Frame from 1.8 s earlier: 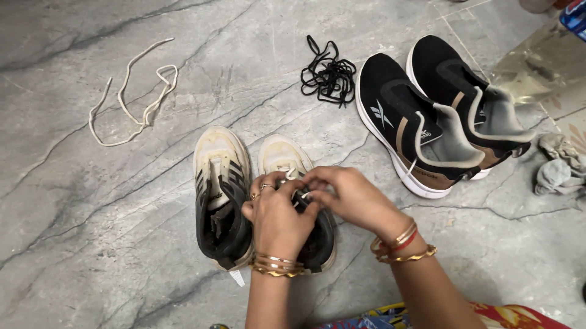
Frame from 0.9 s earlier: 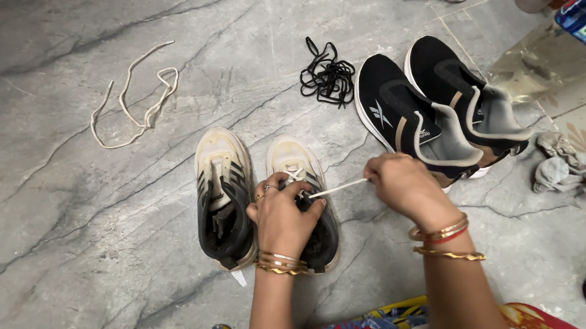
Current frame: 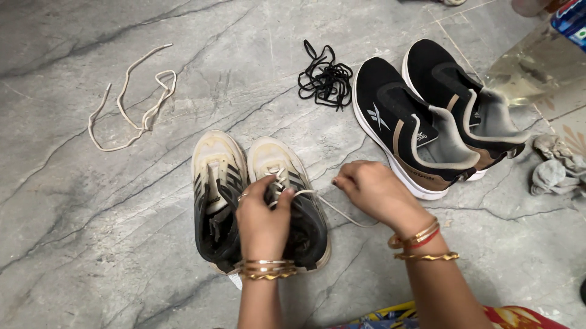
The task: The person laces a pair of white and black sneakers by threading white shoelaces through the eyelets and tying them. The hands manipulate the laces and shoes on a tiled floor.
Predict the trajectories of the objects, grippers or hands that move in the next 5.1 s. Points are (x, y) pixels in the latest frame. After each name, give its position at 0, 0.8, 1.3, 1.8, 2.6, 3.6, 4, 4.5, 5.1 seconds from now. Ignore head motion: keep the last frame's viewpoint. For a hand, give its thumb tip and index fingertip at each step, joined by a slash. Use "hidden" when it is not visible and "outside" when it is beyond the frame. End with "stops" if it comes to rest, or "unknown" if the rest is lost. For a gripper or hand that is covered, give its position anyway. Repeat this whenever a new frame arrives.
white and black sneaker: (289, 202) (302, 188) (302, 191) (303, 196) stops
white shoelace: (306, 192) (299, 178) (299, 179) (300, 184) stops
left hand: (292, 193)/(273, 179) (301, 195)/(288, 187) (292, 190)/(291, 196) (301, 192)/(295, 205) (300, 191)/(294, 201) (275, 176)/(269, 205) (259, 176)/(262, 188) (242, 176)/(251, 176) (238, 182)/(227, 174)
right hand: (334, 184)/(339, 183) (317, 198)/(322, 176) (322, 181)/(323, 176) (321, 190)/(328, 186) (315, 187)/(322, 184) (328, 162)/(333, 178) (362, 140)/(355, 151) (419, 120)/(406, 134) (368, 149)/(364, 138)

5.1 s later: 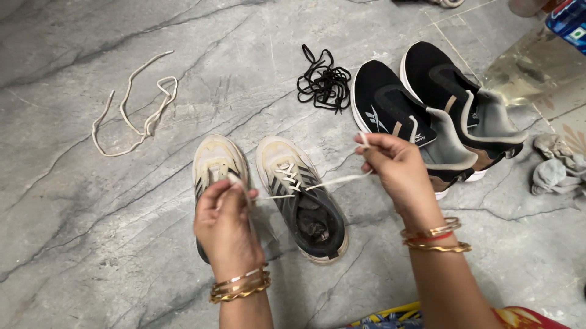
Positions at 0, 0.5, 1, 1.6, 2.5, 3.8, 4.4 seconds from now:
left hand: (237, 186)/(227, 178) (282, 196)/(280, 192) (282, 189)/(289, 189) (304, 195)/(294, 197) (291, 188)/(293, 177) (293, 185)/(299, 184) (283, 187)/(292, 185)
right hand: (365, 151)/(360, 141) (320, 188)/(314, 170) (333, 169)/(324, 184) (315, 172)/(316, 172) (306, 190)/(302, 183) (312, 175)/(308, 172) (299, 210)/(293, 207)

